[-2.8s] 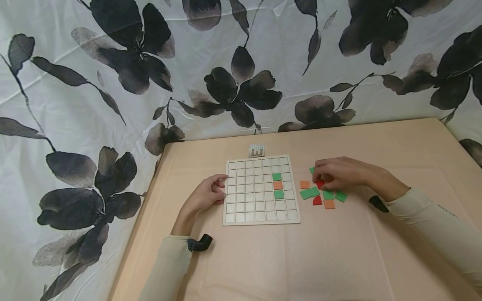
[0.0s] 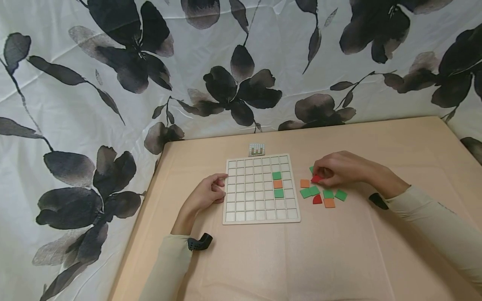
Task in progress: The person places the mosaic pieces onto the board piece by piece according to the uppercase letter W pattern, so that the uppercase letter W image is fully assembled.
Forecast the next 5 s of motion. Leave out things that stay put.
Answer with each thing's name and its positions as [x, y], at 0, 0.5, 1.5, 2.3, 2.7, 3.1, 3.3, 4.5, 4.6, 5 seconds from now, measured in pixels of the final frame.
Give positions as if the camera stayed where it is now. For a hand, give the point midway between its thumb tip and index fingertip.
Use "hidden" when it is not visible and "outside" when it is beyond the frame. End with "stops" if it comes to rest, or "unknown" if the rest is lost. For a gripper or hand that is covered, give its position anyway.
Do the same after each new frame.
red quarter-circle mosaic piece: [316, 179] [312, 180] [299, 186] [289, 193] [285, 197] [282, 201] stops
right hand: [319, 181] [315, 182] [301, 188] [289, 195] [284, 199] [282, 201] [280, 202] [279, 202] [279, 201] [284, 198]

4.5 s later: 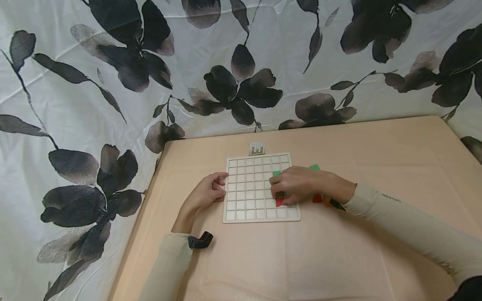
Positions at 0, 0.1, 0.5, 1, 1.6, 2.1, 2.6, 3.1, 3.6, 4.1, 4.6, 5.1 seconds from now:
green square mosaic piece: [306, 193] [306, 193] [306, 193] [306, 193] [306, 193] [306, 190] [306, 190] [307, 189] [305, 188] [302, 186] [296, 186] [288, 188]
right hand: [279, 201] [279, 200] [284, 198] [297, 195] [303, 197] [305, 193] [306, 192] [306, 192] [305, 190] [303, 188] [295, 188] [288, 190]

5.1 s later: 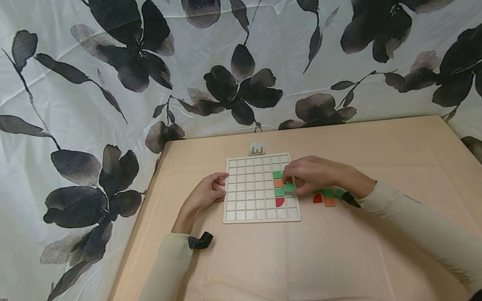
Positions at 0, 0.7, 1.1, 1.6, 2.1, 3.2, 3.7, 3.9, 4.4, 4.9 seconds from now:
green square mosaic piece: [288, 188] [280, 191] [276, 194] [273, 199] [272, 201] stops
right hand: [288, 190] [281, 191] [275, 195] [274, 199] [273, 201] [276, 203] [290, 200] [294, 199] [309, 198] [314, 194]

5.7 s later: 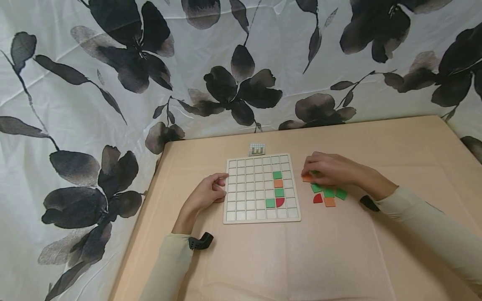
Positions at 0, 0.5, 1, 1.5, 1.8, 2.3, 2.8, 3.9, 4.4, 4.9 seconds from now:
orange square mosaic piece: [307, 178] [307, 179] [307, 178] [306, 178] [306, 177] [305, 176] [302, 179] [291, 181] [285, 184] [278, 189]
right hand: [307, 180] [307, 180] [307, 179] [308, 179] [307, 178] [306, 178] [303, 180] [290, 183] [284, 185] [277, 190]

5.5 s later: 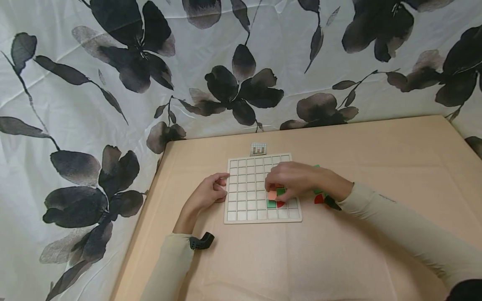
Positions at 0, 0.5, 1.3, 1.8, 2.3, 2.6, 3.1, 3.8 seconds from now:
orange square mosaic piece: [271, 196] [266, 200] [261, 204] stops
right hand: [272, 197] [266, 201] [261, 204] [269, 201] [284, 194] [293, 190] [300, 187] [312, 178]

